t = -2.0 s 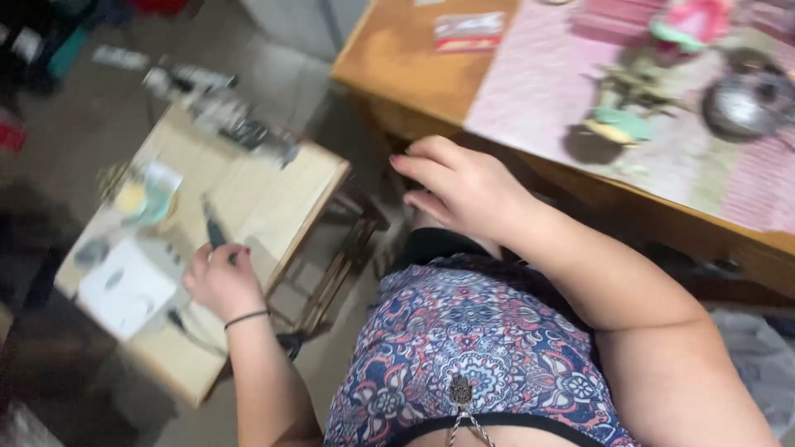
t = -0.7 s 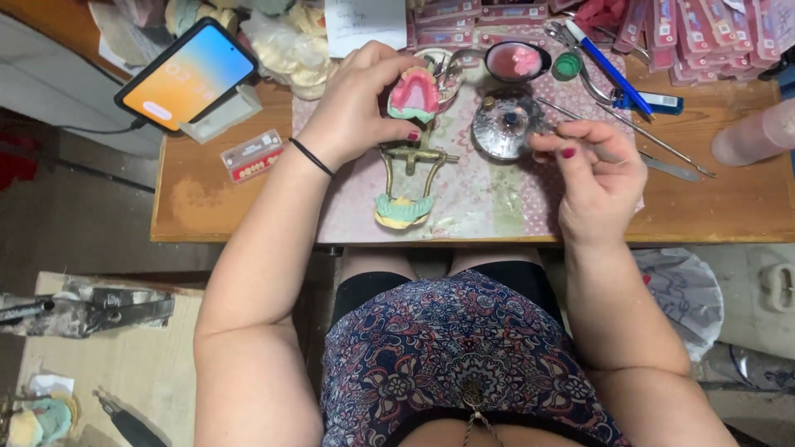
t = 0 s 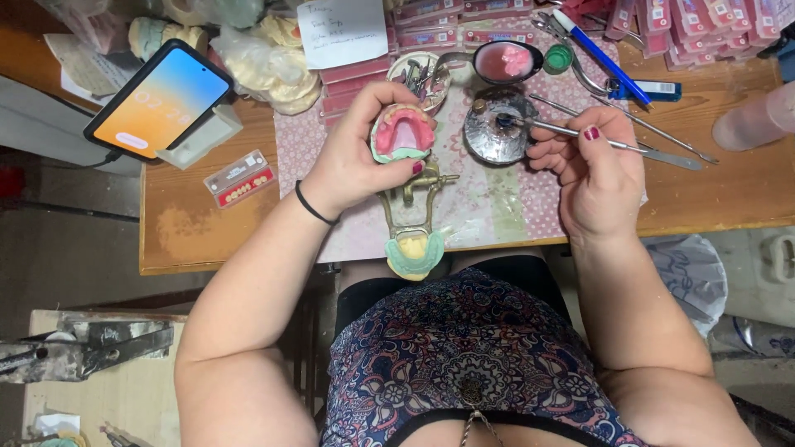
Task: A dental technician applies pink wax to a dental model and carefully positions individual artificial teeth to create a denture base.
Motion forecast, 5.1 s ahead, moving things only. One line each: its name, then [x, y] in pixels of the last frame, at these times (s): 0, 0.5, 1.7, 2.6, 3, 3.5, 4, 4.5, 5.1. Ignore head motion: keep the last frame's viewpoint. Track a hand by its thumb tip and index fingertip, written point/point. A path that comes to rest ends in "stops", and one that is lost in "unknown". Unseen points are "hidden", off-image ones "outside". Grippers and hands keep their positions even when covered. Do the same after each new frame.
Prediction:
brass articulator with dental models: [409, 190] [423, 206] [399, 210] [389, 194] [376, 196] [380, 195] [391, 190] [277, 178] [85, 332]
metal wax spatula: [584, 135] [586, 95] [526, 177] [566, 133] [493, 177] [586, 111] [622, 106] [571, 152] [568, 151]
left hand: [415, 161]/[412, 104] [456, 183]/[460, 142] [442, 196]/[454, 149] [427, 185]/[437, 128] [424, 182]/[436, 128] [421, 185]/[436, 131] [419, 186]/[434, 129] [357, 134]/[352, 86] [235, 217]/[215, 170]
right hand: [584, 127]/[578, 127] [596, 86]/[585, 87] [532, 185]/[524, 179] [571, 129]/[562, 123] [498, 195]/[496, 185] [607, 118]/[597, 112] [630, 115]/[616, 103] [581, 157]/[570, 148] [409, 207]/[410, 202]

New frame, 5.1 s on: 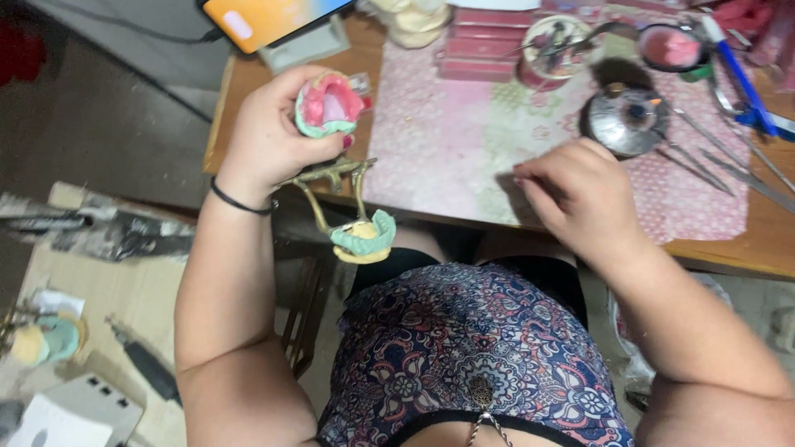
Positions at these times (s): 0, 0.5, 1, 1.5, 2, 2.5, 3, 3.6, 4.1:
brass articulator with dental models: [340, 170] [340, 182] [399, 182] [484, 188] [487, 193] stops
left hand: [345, 140]/[342, 86] [347, 151]/[350, 101] [416, 156]/[432, 103] [514, 179]/[574, 142] [521, 187]/[555, 157] [522, 185]/[545, 162] [519, 187]/[535, 161] stops
right hand: [518, 178]/[520, 173] [416, 116]/[406, 104] [477, 117]/[470, 112] [604, 142]/[616, 130] [585, 145]/[589, 130] [550, 169]/[558, 157] [550, 169]/[555, 157] [554, 168]/[547, 163] [552, 164]/[551, 148]

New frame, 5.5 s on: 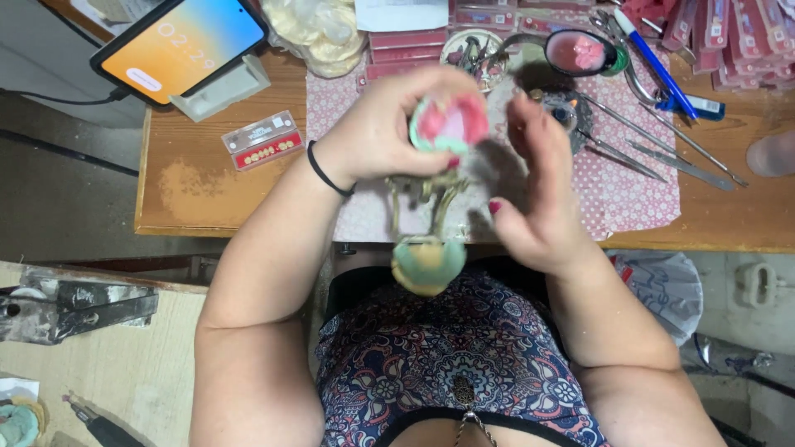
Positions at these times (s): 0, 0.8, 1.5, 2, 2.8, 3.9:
brass articulator with dental models: [431, 190] [468, 198] [478, 202] [487, 194] [486, 200] [490, 202]
left hand: [452, 156]/[480, 102] [473, 142]/[512, 144] [481, 157]/[526, 166] [441, 195]/[447, 199] [436, 206]/[467, 211] [481, 227]/[491, 219]
right hand: [504, 199]/[530, 120] [448, 249]/[504, 126] [462, 253]/[493, 149] [468, 251]/[500, 146] [474, 255]/[502, 158] [472, 236]/[499, 159]

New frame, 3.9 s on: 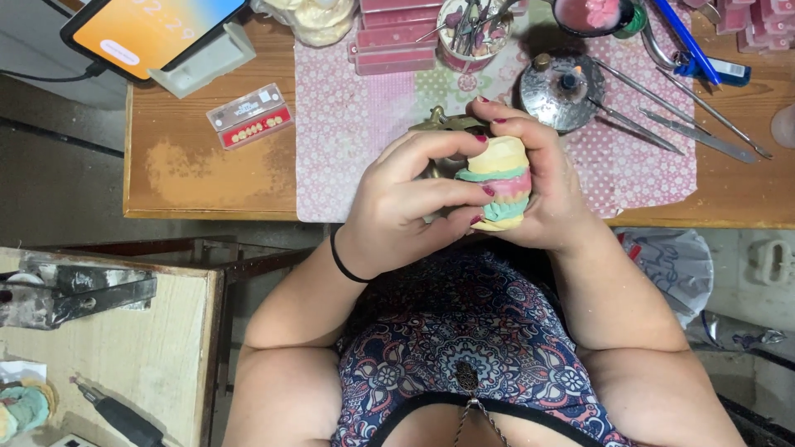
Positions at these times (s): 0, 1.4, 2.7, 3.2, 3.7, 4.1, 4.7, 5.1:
left hand: [479, 203]/[490, 194] [475, 205]/[478, 201] [469, 204]/[483, 199] [463, 205]/[481, 197] [463, 207]/[481, 199] [464, 207]/[481, 201] [470, 216]/[479, 205] [470, 217]/[478, 206]
right hand: [470, 214]/[499, 129] [457, 232]/[491, 132] [457, 227]/[493, 130] [461, 229]/[492, 130] stops

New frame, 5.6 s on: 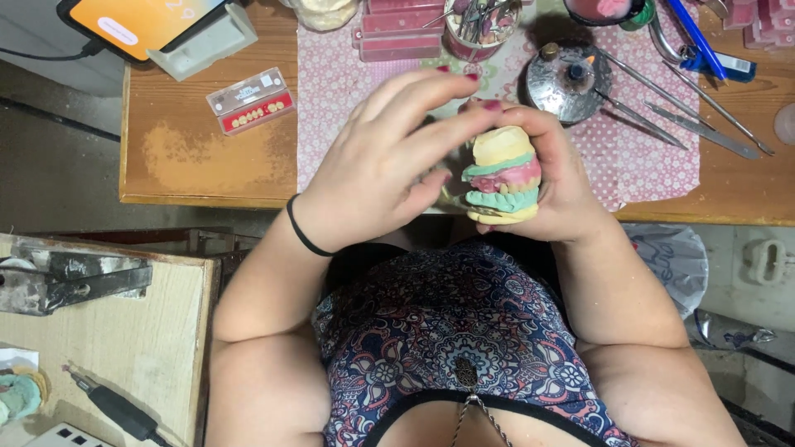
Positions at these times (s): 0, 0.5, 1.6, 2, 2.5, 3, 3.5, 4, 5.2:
brass articulator with dental models: [499, 171] [507, 181] [495, 145] [485, 143] [486, 146] [483, 152] stops
metal wax spatula: [641, 120] [641, 120] [641, 120] [693, 120] [669, 96] [690, 52] [685, 52] [646, 96] [695, 74]
left hand: [443, 159]/[489, 109] [480, 171]/[532, 119] [519, 121]/[529, 46] [505, 121]/[511, 52] [513, 133]/[514, 73] [510, 131]/[506, 87] [510, 131]/[507, 83] [504, 132]/[512, 83] [501, 134]/[517, 81]
right hand: [484, 236]/[504, 120] [503, 237]/[502, 102] [669, 133]/[640, 133] [666, 100]/[661, 92] [686, 93]/[662, 82] [709, 39]/[691, 41] [715, 51]/[696, 48] [668, 91]/[646, 89] [710, 63]/[689, 61]

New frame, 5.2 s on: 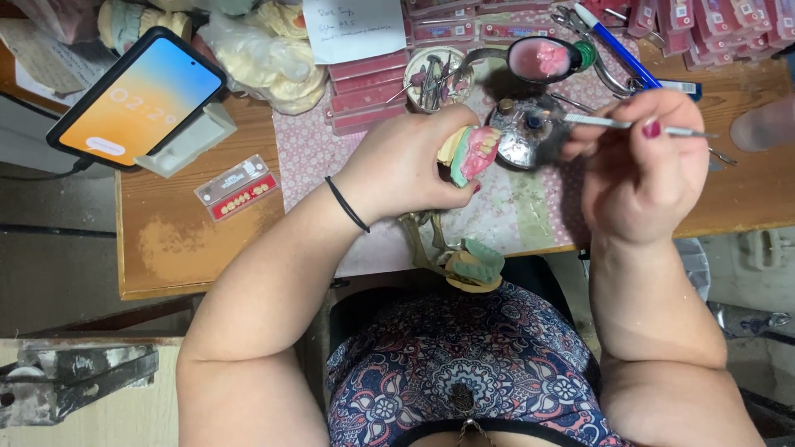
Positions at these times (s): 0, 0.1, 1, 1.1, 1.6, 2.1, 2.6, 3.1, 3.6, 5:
metal wax spatula: [627, 125] [596, 151] [623, 142] [630, 130] [621, 123] [597, 157] [597, 160] [576, 166] [571, 165] [622, 122]
right hand: [638, 117]/[619, 115] [611, 148]/[599, 141] [640, 142]/[617, 130] [631, 118]/[621, 118] [635, 109]/[622, 112] [613, 150]/[595, 145] [605, 158]/[588, 148] [587, 163]/[563, 152] [582, 167]/[559, 154] [625, 112]/[605, 105]

